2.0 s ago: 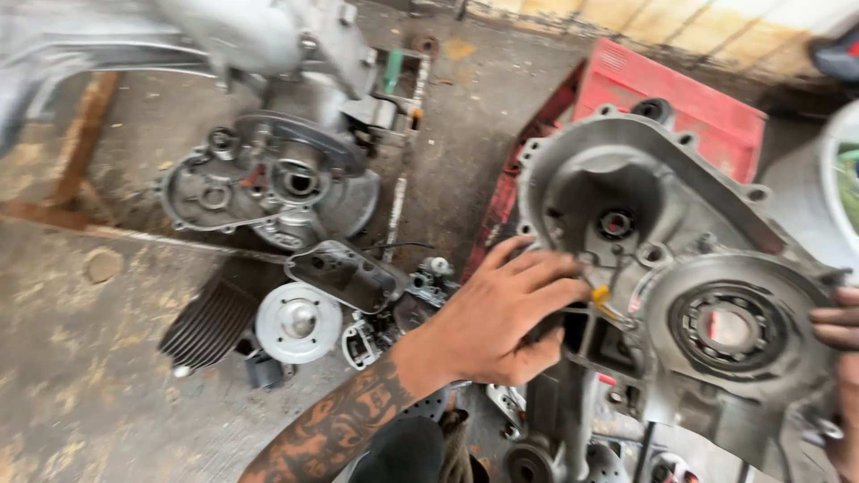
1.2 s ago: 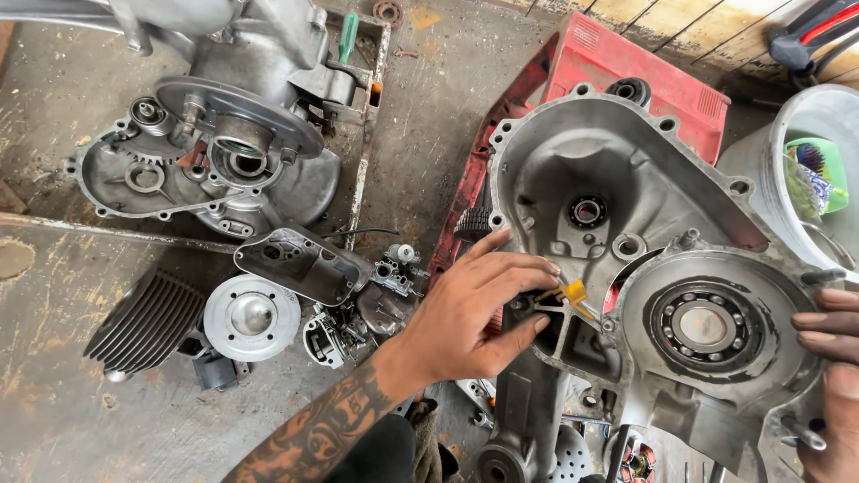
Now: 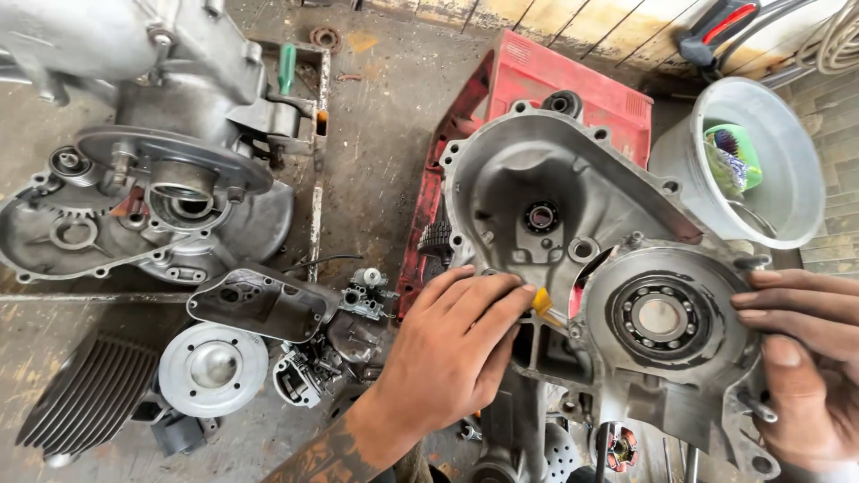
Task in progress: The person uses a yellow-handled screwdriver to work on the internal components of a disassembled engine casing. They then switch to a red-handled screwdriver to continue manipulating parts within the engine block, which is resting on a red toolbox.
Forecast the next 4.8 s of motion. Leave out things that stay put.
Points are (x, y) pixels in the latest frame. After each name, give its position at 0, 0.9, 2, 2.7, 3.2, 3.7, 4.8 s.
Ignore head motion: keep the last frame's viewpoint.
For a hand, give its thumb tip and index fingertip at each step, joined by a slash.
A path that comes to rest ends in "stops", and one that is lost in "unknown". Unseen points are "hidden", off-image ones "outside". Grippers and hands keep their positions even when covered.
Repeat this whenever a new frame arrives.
left hand: (515, 333)/(530, 295) (496, 349)/(549, 321) (508, 331)/(543, 325) (522, 302)/(560, 284) (503, 299)/(552, 279) (492, 293)/(528, 301) (508, 312)/(557, 304)
right hand: (765, 338)/(752, 320) (734, 359)/(722, 341) (734, 354)/(728, 337) (766, 359)/(742, 336) (788, 354)/(744, 330) (793, 352)/(747, 327) (780, 349)/(746, 326)

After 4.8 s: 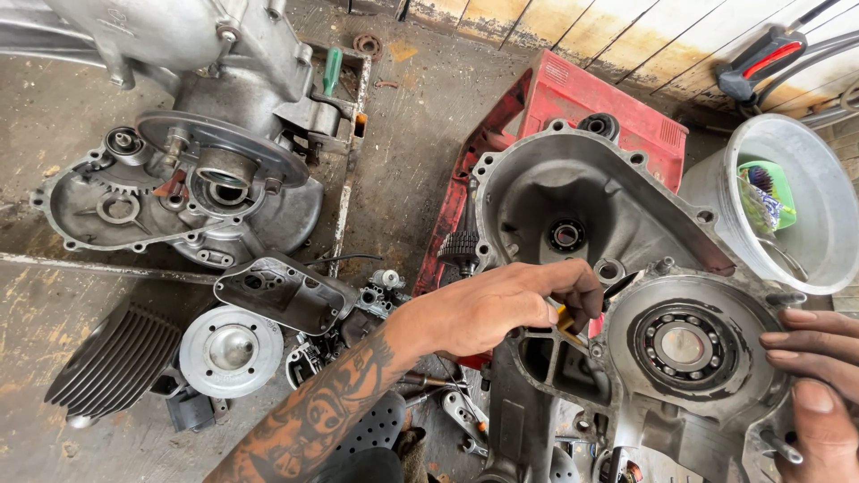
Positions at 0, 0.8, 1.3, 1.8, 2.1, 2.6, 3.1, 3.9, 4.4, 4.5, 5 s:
left hand: (541, 320)/(588, 317) (543, 337)/(594, 319) (549, 347)/(591, 321) (551, 338)/(573, 314) (536, 339)/(576, 313) (539, 343)/(575, 315) (548, 346)/(584, 316) (543, 326)/(582, 308) (550, 330)/(597, 297) (550, 330)/(598, 296) (547, 331)/(589, 316)
right hand: (807, 386)/(772, 360) (830, 392)/(783, 364) (836, 391)/(785, 360) (804, 377)/(778, 359) (799, 372)/(779, 357) (800, 373)/(781, 359) (818, 380)/(784, 355) (817, 375)/(784, 354) (807, 374)/(779, 355) stops

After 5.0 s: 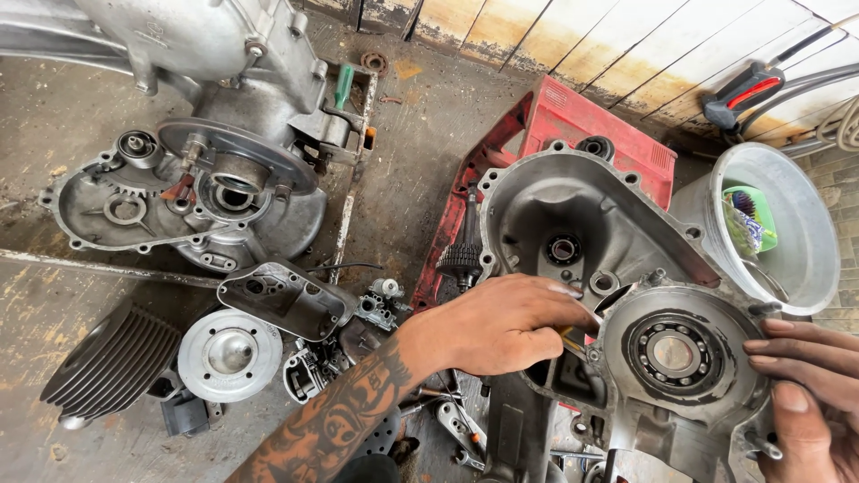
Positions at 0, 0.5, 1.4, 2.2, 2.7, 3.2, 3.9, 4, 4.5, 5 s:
left hand: (548, 341)/(587, 328) (553, 341)/(583, 325) (557, 342)/(572, 322) (558, 343)/(578, 319) (561, 346)/(579, 322) (546, 346)/(598, 279) (550, 248)/(586, 232) (553, 252)/(589, 266) (575, 290)/(540, 315) (567, 285)/(534, 306)

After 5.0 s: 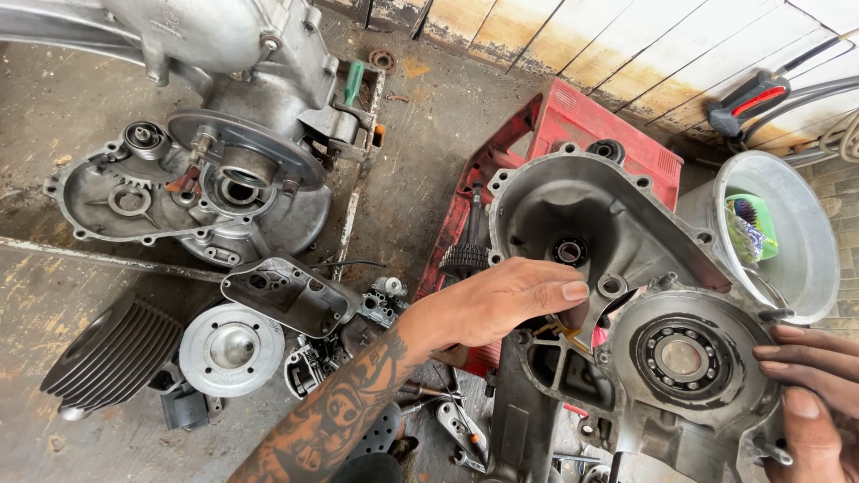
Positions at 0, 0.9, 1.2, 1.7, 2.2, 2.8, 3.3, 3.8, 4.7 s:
left hand: (574, 290)/(539, 310) (582, 322)/(598, 333) (582, 333)/(593, 335) (596, 335)/(595, 319) (585, 350)/(578, 337) (570, 353)/(585, 342) (589, 334)/(587, 325) (591, 337)/(585, 316) (501, 272)/(523, 253)
right hand: (798, 396)/(772, 375) (802, 397)/(773, 374) (802, 395)/(772, 374) (791, 393)/(771, 376) (774, 389)/(763, 378) (766, 389)/(759, 375) (767, 392)/(761, 378) (775, 394)/(770, 382) (757, 383)/(751, 370)

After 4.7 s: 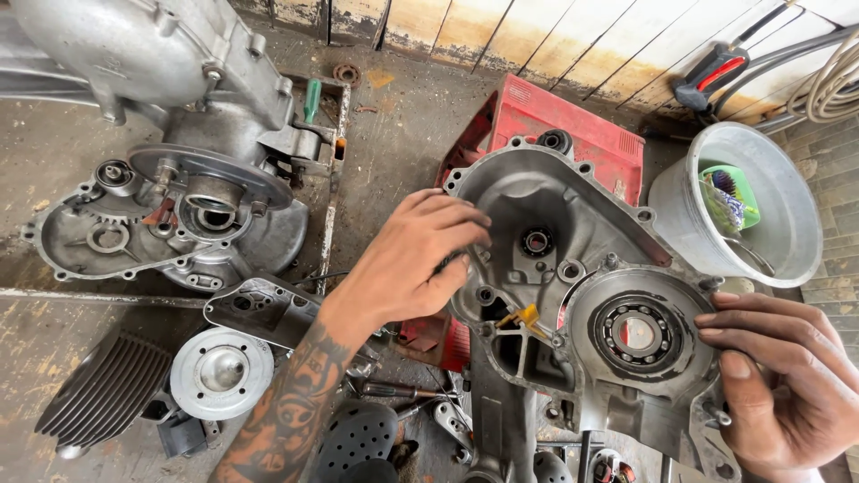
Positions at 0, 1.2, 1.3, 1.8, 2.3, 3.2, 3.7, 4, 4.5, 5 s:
left hand: (462, 266)/(483, 245) (487, 292)/(484, 259) (485, 299)/(481, 267) (522, 278)/(524, 266) (513, 276)/(498, 265) (538, 278)/(543, 256) (532, 267)/(522, 261) (523, 205)/(543, 190) (475, 206)/(486, 203) (478, 209)/(488, 184)
right hand: (718, 350)/(713, 338) (722, 355)/(717, 343) (720, 354)/(715, 343) (715, 355)/(708, 341) (718, 356)/(712, 344) (725, 353)/(719, 345) (727, 352)/(722, 345) (733, 357)/(726, 345) (734, 374)/(794, 300) (751, 400)/(740, 334)

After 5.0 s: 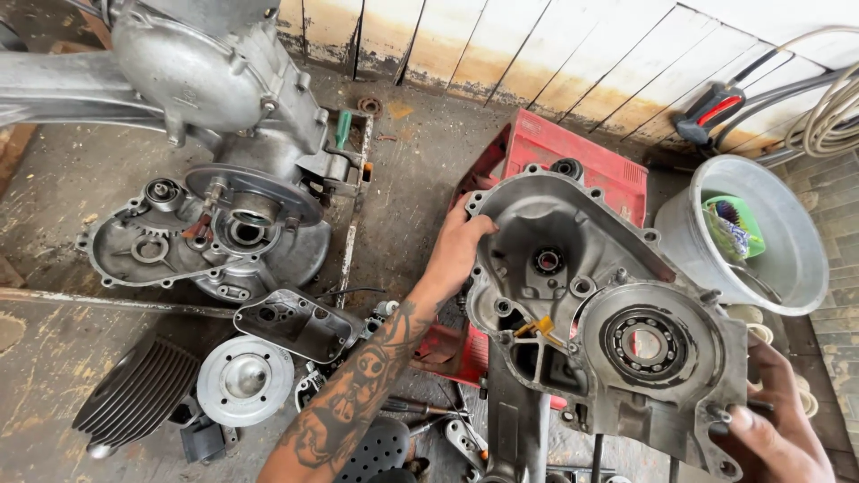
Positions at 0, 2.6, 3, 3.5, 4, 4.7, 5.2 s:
grey metal engine casing with ball bearing: (589, 299) (641, 294) (628, 269) (640, 293) (654, 323) (578, 297) (556, 287)
left hand: (486, 225)/(495, 204) (493, 334)/(460, 273) (492, 328)/(464, 267) (520, 314)/(498, 236) (648, 373)/(680, 283) (645, 351)/(645, 263) (668, 358)/(659, 256)

